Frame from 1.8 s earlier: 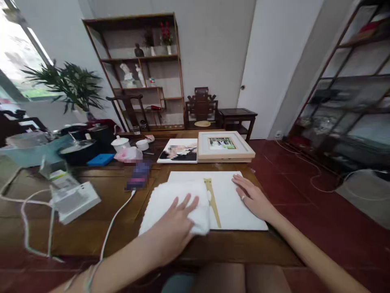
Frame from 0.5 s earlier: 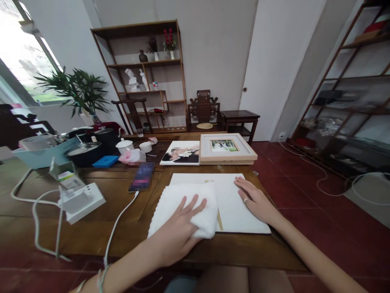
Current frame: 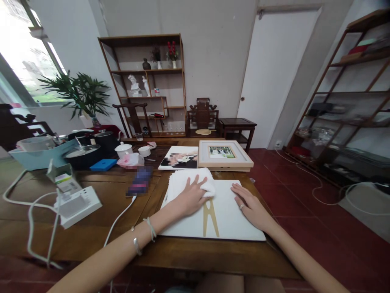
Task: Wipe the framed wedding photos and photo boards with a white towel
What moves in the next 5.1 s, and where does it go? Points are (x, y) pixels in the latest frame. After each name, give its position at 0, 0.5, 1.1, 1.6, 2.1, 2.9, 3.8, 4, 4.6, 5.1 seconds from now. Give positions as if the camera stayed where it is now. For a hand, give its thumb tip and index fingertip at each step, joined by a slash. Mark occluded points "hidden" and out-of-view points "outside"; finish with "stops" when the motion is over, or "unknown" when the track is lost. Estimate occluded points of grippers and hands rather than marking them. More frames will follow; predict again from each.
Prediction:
white towel: (190, 184) (199, 213) (203, 195) (204, 186) (215, 226) (227, 223) (214, 218) (216, 241) (208, 205) (200, 188)
left hand: (211, 196)/(211, 196) (217, 246)/(216, 240) (222, 221)/(219, 215) (224, 206)/(224, 202) (239, 263)/(233, 252) (253, 255)/(249, 241) (236, 250)/(234, 240) (245, 275)/(240, 261) (230, 235)/(227, 229) (220, 209)/(220, 204)
right hand: (236, 198)/(228, 188) (236, 198)/(228, 189) (236, 197)/(229, 189) (236, 197)/(229, 189) (238, 198)/(228, 189) (243, 189)/(237, 181) (237, 197)/(229, 188) stops

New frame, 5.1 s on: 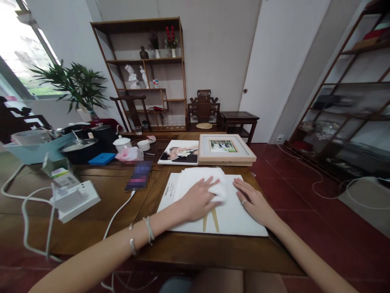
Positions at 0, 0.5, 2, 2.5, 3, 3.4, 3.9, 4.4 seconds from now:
white towel: (200, 183) (202, 236) (173, 184) (171, 202) (186, 181) (212, 200) (192, 194) (222, 203)
left hand: (221, 204)/(221, 199) (224, 279)/(222, 264) (188, 201)/(189, 202) (188, 223)/(186, 228) (209, 186)/(209, 185) (237, 224)/(232, 219) (212, 216)/(217, 215) (243, 226)/(241, 222)
right hand: (238, 193)/(231, 183) (238, 193)/(231, 183) (238, 193)/(232, 184) (237, 193)/(232, 183) (237, 193)/(230, 184) (239, 194)/(230, 183) (237, 193)/(230, 183) (249, 183)/(241, 176)

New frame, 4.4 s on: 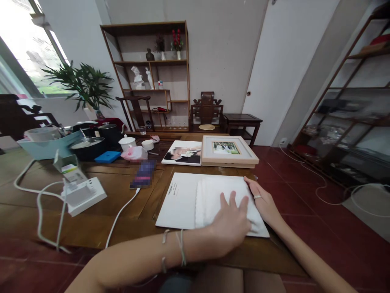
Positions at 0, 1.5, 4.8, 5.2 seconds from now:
white towel: (224, 203) (165, 207) (168, 210) (168, 210)
dark photo board with white back and stand: (211, 202) (221, 217) (164, 189) (162, 170)
white photo board with couple portrait: (183, 152) hidden (176, 139) (174, 129)
left hand: (245, 227)/(243, 222) (171, 223)/(171, 233) (149, 200)/(153, 197) (151, 175)/(147, 177)
right hand: (251, 185)/(243, 178) (212, 274)/(213, 236) (184, 145)/(172, 142) (189, 134)/(181, 133)

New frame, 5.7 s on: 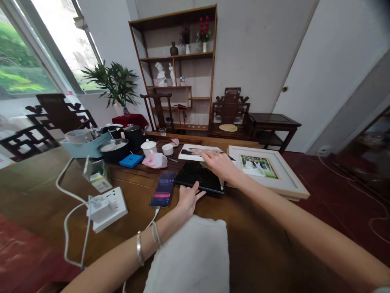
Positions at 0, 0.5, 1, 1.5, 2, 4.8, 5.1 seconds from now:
white photo board with couple portrait: (202, 154) (205, 161) (205, 161) (203, 162) (205, 162) (210, 167) (210, 167)
framed wedding photo on green lawn: (261, 167) (261, 167) (261, 167) (261, 167) (261, 167) (336, 232) outside
left hand: (198, 182)/(193, 181) (204, 178)/(198, 181) (204, 179)/(196, 181) (204, 180)/(199, 179) (203, 180)/(201, 178) (276, 254)/(267, 236) outside
right hand: (211, 160)/(201, 155) (205, 170)/(198, 165) (206, 173)/(197, 167) (209, 181)/(198, 170) (204, 176)/(197, 169) outside outside

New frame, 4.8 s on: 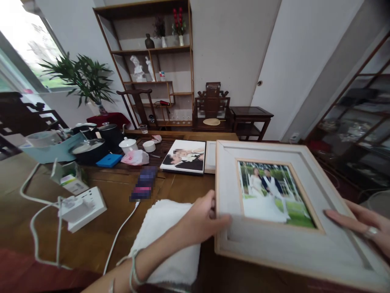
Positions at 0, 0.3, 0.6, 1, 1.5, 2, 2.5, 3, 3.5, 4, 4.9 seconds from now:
white towel: (169, 238) (169, 238) (167, 238) (168, 235) (164, 230) (170, 192) (180, 197) (175, 198) (184, 176) (179, 171) (179, 218)
framed wedding photo on green lawn: (274, 195) (286, 254) (274, 252) (261, 243) (248, 236) (225, 228) (224, 227) (218, 228) stops
left hand: (229, 218)/(226, 207) (231, 281)/(215, 273) (175, 282)/(180, 278) (170, 272)/(182, 253) (175, 248)/(183, 251) (160, 217)/(166, 220) (184, 217)/(194, 217) (180, 217)/(189, 223) (191, 194)/(194, 198) (187, 186)/(193, 189) (197, 255)/(199, 254)
right hand: (322, 209)/(314, 199) (332, 252)/(323, 242) (316, 254)/(308, 245) (297, 240)/(290, 233) (285, 233)/(282, 215) (259, 231)/(257, 206) (257, 234)/(247, 214) (248, 224)/(238, 208) (249, 227)/(238, 211) (251, 228)/(238, 210) (252, 227)/(239, 207)

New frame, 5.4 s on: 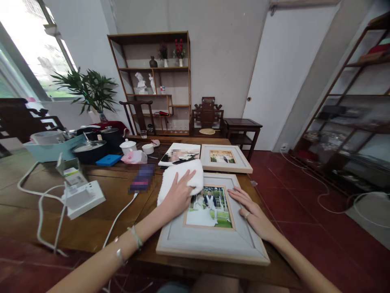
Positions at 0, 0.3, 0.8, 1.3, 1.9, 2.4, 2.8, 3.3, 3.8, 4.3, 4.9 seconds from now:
white towel: (182, 181) (186, 190) (188, 198) (185, 207) (192, 177) (207, 224) (211, 175) (202, 182) (210, 223) (177, 145) (180, 175)
left hand: (187, 195)/(195, 192) (189, 208)/(200, 208) (194, 213)/(202, 211) (189, 240)/(202, 228) (198, 190)/(207, 187) (215, 263)/(226, 249) (218, 186)/(226, 185) (209, 195)/(216, 198) (230, 253)/(232, 248) (175, 160)/(183, 156) (184, 186)/(190, 187)

